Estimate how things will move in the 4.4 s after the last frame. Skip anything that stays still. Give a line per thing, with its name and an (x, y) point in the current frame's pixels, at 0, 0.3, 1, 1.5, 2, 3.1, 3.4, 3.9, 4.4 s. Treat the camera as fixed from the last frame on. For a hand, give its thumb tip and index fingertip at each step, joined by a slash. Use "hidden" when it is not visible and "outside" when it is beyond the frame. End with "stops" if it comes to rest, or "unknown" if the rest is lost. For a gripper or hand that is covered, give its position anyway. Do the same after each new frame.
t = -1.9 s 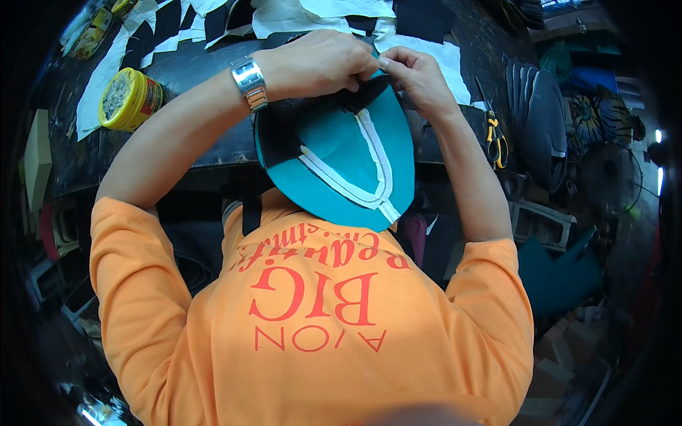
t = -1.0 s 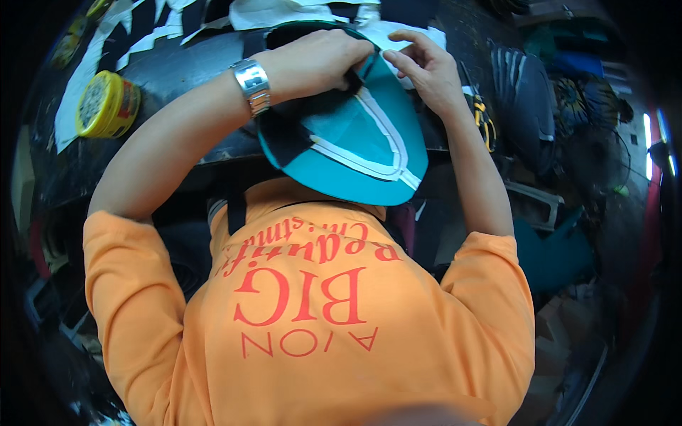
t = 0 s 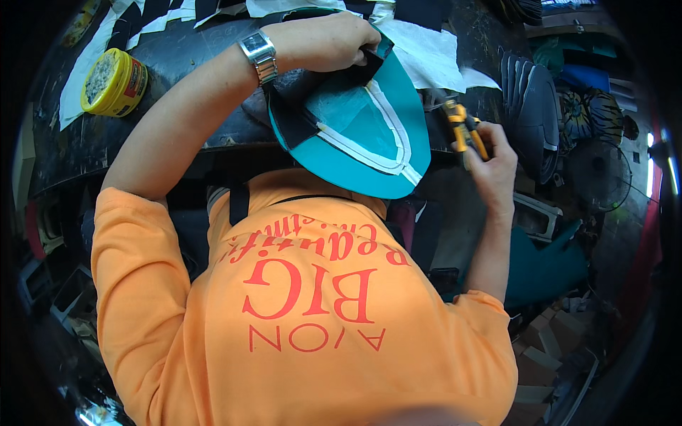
teal and black shoe upper: (350, 104) (350, 104) (351, 104) (368, 68) (352, 62) (343, 52) (351, 47) (357, 52) (354, 54)
yellow and black scissors: (458, 119) (430, 115) (429, 118) (385, 145) (375, 140) (382, 130) stops
left hand: (363, 56)/(365, 52) (364, 55)/(368, 52) (369, 52)/(368, 49) (302, 88)/(329, 60) (270, 74)/(278, 64) (274, 62)/(276, 56) (273, 65)/(276, 62) (287, 66)/(284, 72) (288, 77)/(281, 79)
right hand: (470, 145)/(479, 131) (447, 148)/(458, 132) (445, 148)/(454, 136) (396, 175)/(398, 173) (385, 169)/(398, 167) (372, 81)/(385, 75) (278, 71)/(295, 66) (292, 58)/(306, 62) (304, 63)/(311, 70)

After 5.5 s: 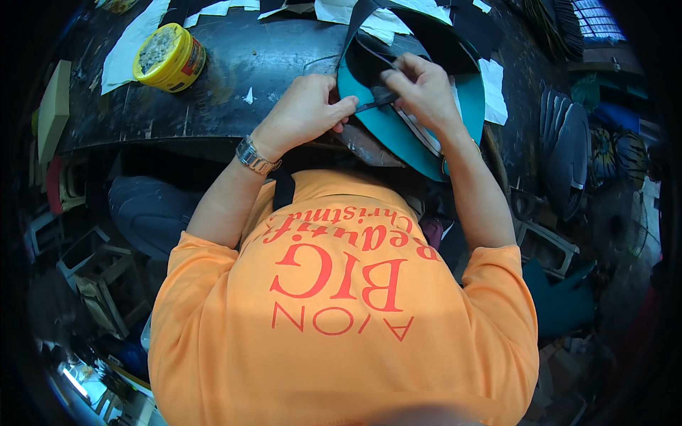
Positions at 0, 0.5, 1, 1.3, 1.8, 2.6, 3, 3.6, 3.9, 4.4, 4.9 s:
teal and black shoe upper: (410, 83) (414, 87) (416, 90) (412, 92) (412, 89) (412, 90) (413, 92) (404, 98) (395, 98) stops
yellow and black scissors: (434, 151) (434, 151) (441, 130) (442, 133) (448, 143) (423, 160) (416, 163) (441, 169) (508, 134) (510, 135) (534, 133)
left hand: (360, 101)/(343, 109) (359, 103)/(333, 103) (361, 99)/(375, 92) (366, 92)/(376, 87) (373, 88)/(378, 83) (360, 99)/(363, 91) (362, 101)/(365, 93) (356, 95)/(360, 84) (384, 163)/(401, 143) (393, 186)/(394, 180) (399, 187)/(399, 178)
right hand: (381, 76)/(389, 79) (394, 79)/(395, 73) (441, 160)/(454, 153) (448, 164)/(453, 132) (456, 175)/(452, 139) (462, 173)/(421, 174) (446, 180)/(417, 167) (446, 202)/(442, 158) (508, 148)/(526, 129) (509, 147)/(516, 125) (520, 131)/(532, 124)

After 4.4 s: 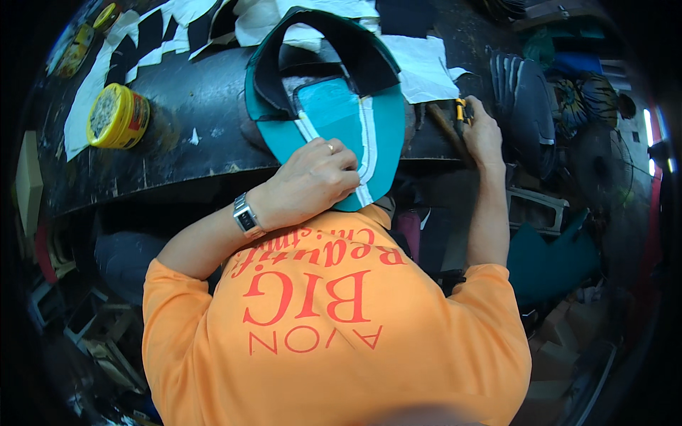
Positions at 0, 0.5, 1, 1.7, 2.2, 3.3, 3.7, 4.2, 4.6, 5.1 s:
teal and black shoe upper: (328, 104) (329, 103) (328, 101) (327, 79) stops
yellow and black scissors: (461, 109) (485, 101) (480, 115) stops
white and black lining piece: (416, 55) (416, 55) (414, 49) (379, 123) (343, 149) (332, 160) (335, 166) (325, 184) (318, 162) (340, 149)
left hand: (351, 191)/(349, 184) (353, 191)/(351, 182) (336, 192)/(338, 184) (328, 115)/(331, 96) (288, 128)/(295, 111) (298, 133)/(287, 114) (274, 138)/(281, 125) (307, 171)/(302, 114) (281, 132)/(273, 101) (311, 150)/(314, 92)
right hand: (467, 121)/(469, 97) (475, 103)/(485, 92) (416, 42)/(428, 17) (426, 93)/(417, 52) (389, 132)/(389, 97) (392, 147)/(384, 104) (396, 154)/(388, 116) (411, 171)/(395, 126) (374, 153)/(371, 118) (400, 134)/(388, 119)

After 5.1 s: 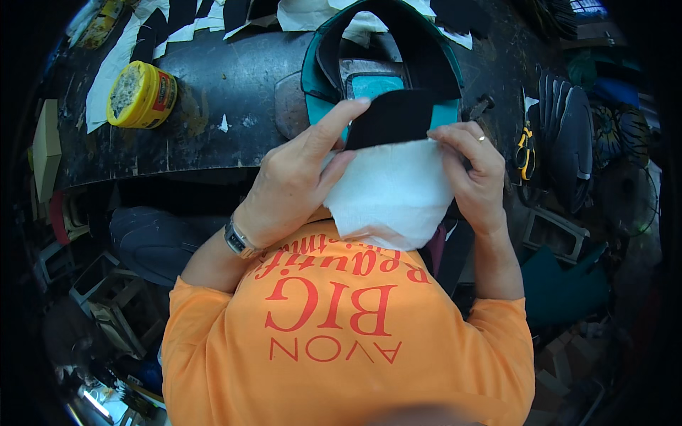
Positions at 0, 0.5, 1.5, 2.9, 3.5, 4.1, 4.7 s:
teal and black shoe upper: (382, 83) (382, 83) (375, 84) (375, 78) (384, 80) (379, 88) (233, 112)
white and black lining piece: (389, 170) (386, 137) (379, 138) (379, 135) (389, 136) (388, 142) hidden
left hand: (352, 156)/(364, 97) (348, 112)/(352, 101) (339, 106)/(339, 81) (329, 113)/(342, 99) (343, 120)/(340, 105) (403, 125)/(394, 76) unknown
right hand: (446, 149)/(436, 133) (439, 105)/(430, 88) (431, 106)/(436, 86) (433, 100)/(432, 89) (428, 102)/(449, 80) (427, 115)/(431, 90) (296, 195)/(264, 120)

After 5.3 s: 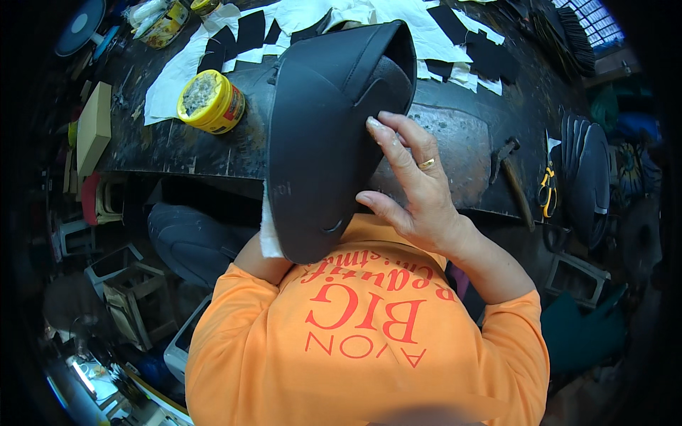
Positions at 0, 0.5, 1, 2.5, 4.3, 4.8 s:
teal and black shoe upper: (332, 138) (335, 162) (337, 180) (402, 139) (406, 140) (452, 127)
white and black lining piece: hidden hidden hidden (399, 193) (396, 197) (451, 172)
right hand: (362, 197)/(369, 126) (368, 164)/(370, 107) (393, 100)/(369, 87) (468, 164)/(458, 130) (458, 170)/(493, 127) (475, 131)/(495, 81)

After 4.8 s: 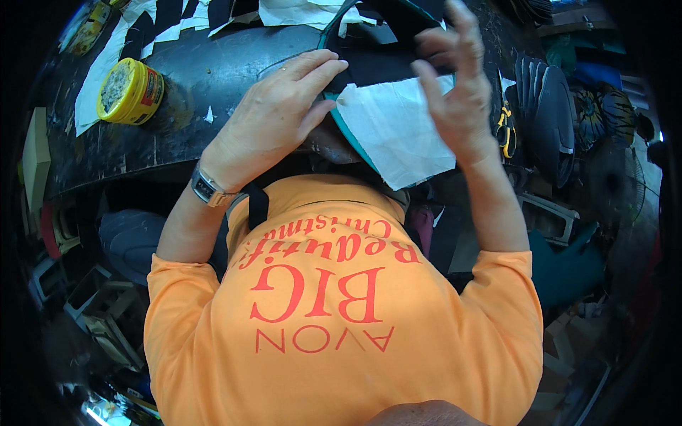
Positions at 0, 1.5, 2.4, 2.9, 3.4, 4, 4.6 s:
teal and black shoe upper: (389, 66) (370, 69) (372, 70) (370, 68) (367, 68) (361, 70) (366, 67)
left hand: (332, 106)/(344, 66) (316, 106)/(316, 95) (321, 86)/(317, 77) (324, 64)/(311, 61) (328, 78)/(320, 63) (315, 99)/(318, 66) (312, 106)/(321, 83)
right hand: (418, 69)/(437, 11) (343, 103)/(356, 57) (343, 103)/(344, 65) (340, 107)/(333, 72) (342, 90)/(344, 51) (347, 92)/(331, 46) (343, 94)/(313, 64)

